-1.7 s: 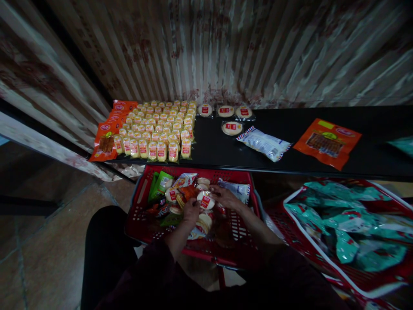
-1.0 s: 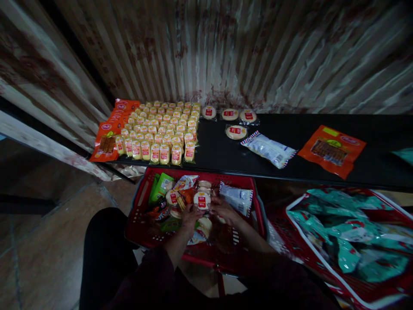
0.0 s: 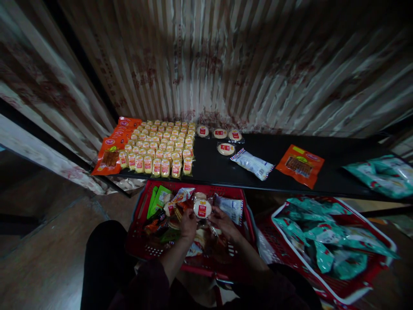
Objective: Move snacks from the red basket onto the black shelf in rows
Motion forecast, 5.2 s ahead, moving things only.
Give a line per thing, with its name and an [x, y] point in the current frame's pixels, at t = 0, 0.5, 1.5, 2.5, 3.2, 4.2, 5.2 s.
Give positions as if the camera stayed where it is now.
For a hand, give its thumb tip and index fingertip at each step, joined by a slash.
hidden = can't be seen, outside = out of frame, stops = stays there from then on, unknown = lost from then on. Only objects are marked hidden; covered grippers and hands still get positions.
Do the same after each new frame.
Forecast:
round white wrapped cake with red label: [202, 208] [203, 201] [205, 182] [207, 167] [207, 157] [205, 140] [205, 135]
left hand: [195, 214]/[196, 212] [195, 205]/[194, 197] [197, 192]/[200, 180] [203, 179]/[203, 167] [205, 170]/[203, 159] [210, 147]/[208, 142] [208, 139]/[207, 137]
right hand: [207, 216]/[207, 209] [209, 209]/[208, 200] [211, 189]/[214, 186] [215, 174]/[215, 170] [215, 164]/[215, 162] [212, 147]/[213, 142] [210, 139]/[211, 136]

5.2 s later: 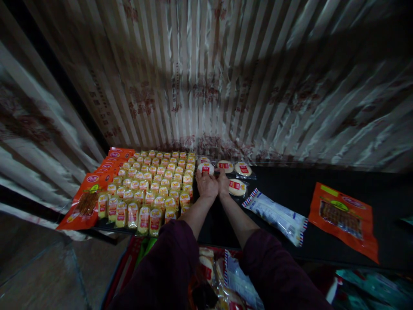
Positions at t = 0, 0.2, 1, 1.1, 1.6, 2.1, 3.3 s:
round white wrapped cake with red label: [236, 187] [236, 187] [236, 187] [236, 187] [236, 187] [227, 198] [225, 254]
white and blue snack packet with striped ends: [276, 216] [276, 216] [276, 216] [276, 216] [276, 216] [287, 220] [287, 227]
left hand: [210, 176]/[209, 172] [209, 176]/[209, 172] [208, 175]/[207, 172] [208, 174]/[207, 172] [212, 181]/[214, 180] [226, 214]/[225, 201] [214, 267]/[218, 246]
right hand: [212, 175]/[213, 171] [211, 175]/[212, 170] [210, 175]/[207, 168] [209, 175]/[206, 168] [221, 181]/[217, 176] [227, 201]/[226, 195] [231, 263]/[235, 242]

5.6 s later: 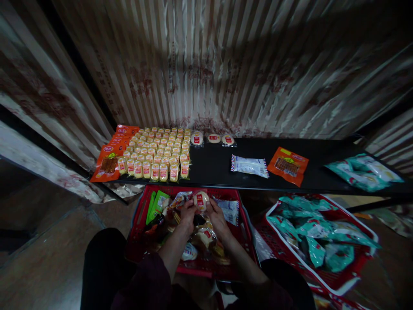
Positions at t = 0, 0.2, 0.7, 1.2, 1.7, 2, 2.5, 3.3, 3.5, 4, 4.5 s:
round white wrapped cake with red label: [201, 200] [203, 200] [206, 196] [206, 194] [201, 207] [202, 210] [208, 199] [208, 186] [209, 179] [208, 170] [206, 162]
right hand: [206, 201]/[202, 199] [211, 201]/[205, 199] [214, 198]/[210, 196] [214, 196]/[209, 195] [209, 206]/[212, 195] [208, 205]/[207, 204] [216, 201]/[216, 201] [215, 189]/[216, 186] [216, 184]/[217, 180] [214, 174]/[216, 171] [213, 166]/[214, 164]

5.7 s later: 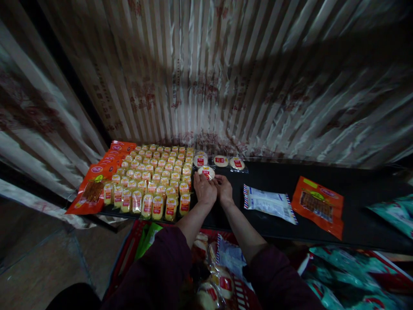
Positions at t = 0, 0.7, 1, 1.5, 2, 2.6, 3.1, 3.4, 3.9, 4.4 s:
round white wrapped cake with red label: [206, 174] [203, 168] [202, 167] stops
left hand: [208, 181]/[204, 174] [207, 178]/[204, 170] [206, 178]/[206, 172] [205, 177]/[204, 173] [205, 177]/[204, 174] [209, 184]/[212, 186] [208, 223]/[212, 219] [198, 262]/[204, 258] [164, 284]/[170, 277] [173, 283]/[178, 263]
right hand: [213, 180]/[214, 178] [209, 173]/[210, 171] [208, 172]/[209, 171] [208, 172]/[209, 166] [207, 172]/[208, 165] [211, 183]/[209, 179] [212, 219]/[203, 209] [204, 260]/[193, 246] [187, 292]/[180, 280] [186, 295]/[178, 280]

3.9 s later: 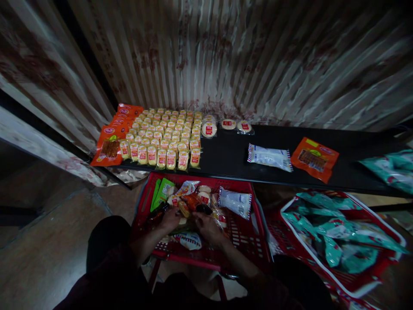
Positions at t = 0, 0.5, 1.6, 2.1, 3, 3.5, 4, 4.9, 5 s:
round white wrapped cake with red label: hidden hidden [190, 209] [196, 201] [193, 205] [194, 205] [193, 204] stops
left hand: [179, 216]/[183, 213] [186, 217]/[188, 206] [185, 203]/[191, 201] [189, 204]/[194, 198] [188, 208]/[190, 201] [188, 208]/[190, 202] [189, 208]/[188, 198] [189, 202]/[191, 200] [188, 202]/[190, 200]
right hand: [197, 220]/[191, 215] [196, 222]/[189, 215] [198, 206]/[196, 202] [199, 203]/[197, 200] stops

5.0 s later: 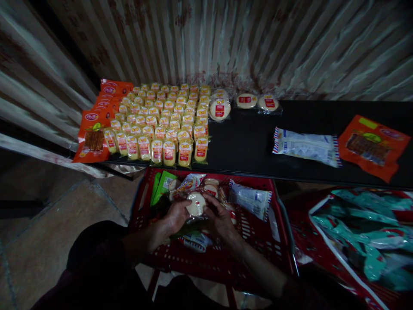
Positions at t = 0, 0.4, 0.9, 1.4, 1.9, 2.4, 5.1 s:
round white wrapped cake with red label: [196, 204] [198, 204] [205, 205] [215, 198] [222, 185] [235, 160] [222, 113]
left hand: [192, 202]/[195, 199] [192, 199]/[197, 198] [202, 214]/[202, 197] [210, 203]/[209, 193] [215, 188]/[209, 180] [221, 174]/[223, 159] [232, 119]/[225, 115]
right hand: [204, 207]/[203, 196] [207, 207]/[205, 201] [211, 210]/[206, 200] [227, 204]/[220, 194] [233, 195]/[229, 181] [245, 169]/[241, 159] [231, 121]/[232, 117]

